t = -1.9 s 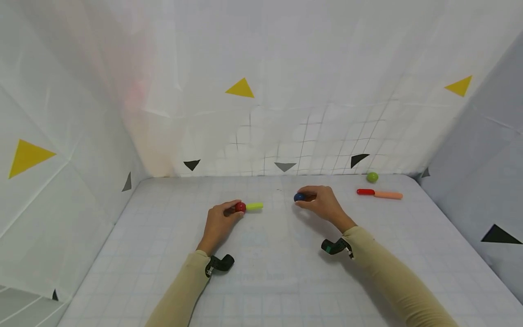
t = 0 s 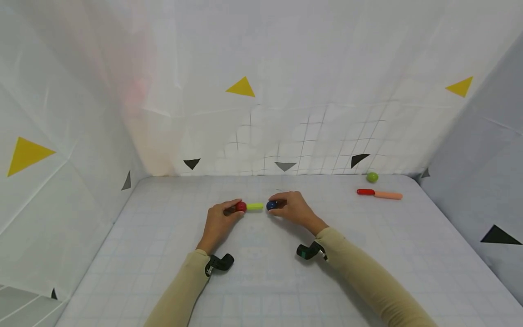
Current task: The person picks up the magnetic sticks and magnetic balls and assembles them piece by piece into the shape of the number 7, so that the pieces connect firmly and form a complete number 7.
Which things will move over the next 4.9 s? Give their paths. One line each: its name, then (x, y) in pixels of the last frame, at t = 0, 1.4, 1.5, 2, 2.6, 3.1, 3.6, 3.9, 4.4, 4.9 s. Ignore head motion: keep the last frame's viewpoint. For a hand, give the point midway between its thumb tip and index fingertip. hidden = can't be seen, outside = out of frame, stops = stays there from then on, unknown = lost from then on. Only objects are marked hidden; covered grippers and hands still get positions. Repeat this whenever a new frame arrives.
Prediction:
right hand: (274, 207) (271, 207) (271, 207) (279, 205) (294, 200) (311, 195) (329, 193) (337, 191) (364, 188) (381, 189)

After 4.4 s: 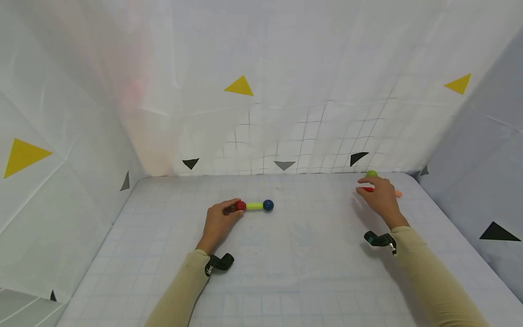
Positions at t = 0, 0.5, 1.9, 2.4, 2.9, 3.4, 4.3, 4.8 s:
long peach-orange magnetic stick: (397, 193) hidden (385, 193) (386, 195) (383, 193) (379, 189) (370, 185) (365, 185)
right hand: (363, 186) (380, 187) (382, 194) (391, 194) (387, 193) (385, 191) (376, 187) (370, 186)

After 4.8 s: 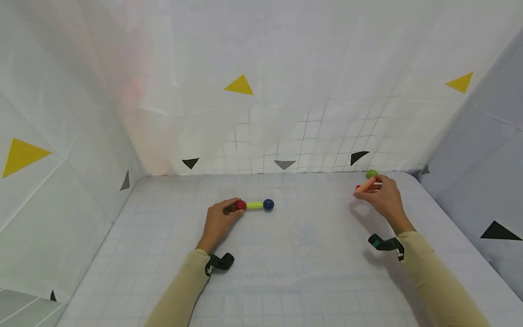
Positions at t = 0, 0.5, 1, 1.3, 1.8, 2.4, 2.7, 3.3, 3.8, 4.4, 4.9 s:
long peach-orange magnetic stick: (366, 185) (359, 185) (351, 186) (344, 189) (331, 194) (314, 200) (306, 203) (293, 205) (281, 210) (270, 219) (264, 221)
right hand: (371, 185) (363, 184) (355, 186) (349, 188) (337, 193) (317, 200) (310, 202) (297, 205) (285, 210) (274, 219) (268, 222)

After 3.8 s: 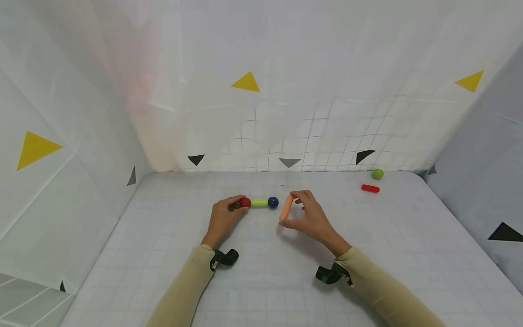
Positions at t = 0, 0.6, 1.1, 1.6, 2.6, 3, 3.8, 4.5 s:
long peach-orange magnetic stick: (286, 208) (275, 217) (269, 219) stops
left hand: (252, 202) (252, 202) (252, 202) (252, 202) (250, 198) (265, 212) (274, 219) (275, 220)
right hand: (290, 208) (279, 217) (273, 220) (273, 219) (271, 220) (271, 220) (272, 220) (281, 213)

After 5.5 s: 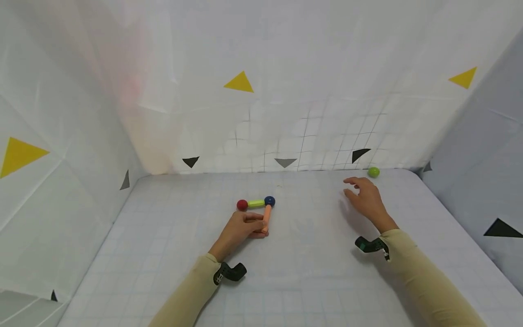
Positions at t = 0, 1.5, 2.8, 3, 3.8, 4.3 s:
short red magnetic stick: hidden (367, 189) (368, 190) (367, 191) (355, 193) (350, 193)
right hand: (351, 186) (370, 191) (373, 195) (371, 194) (361, 195) (355, 195)

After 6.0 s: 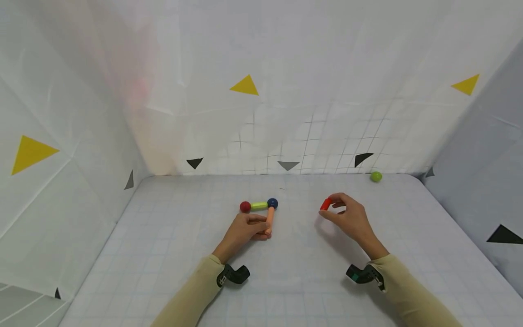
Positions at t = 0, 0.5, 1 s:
short red magnetic stick: (325, 205) (320, 204) (309, 212)
right hand: (329, 206) (323, 206) (313, 214)

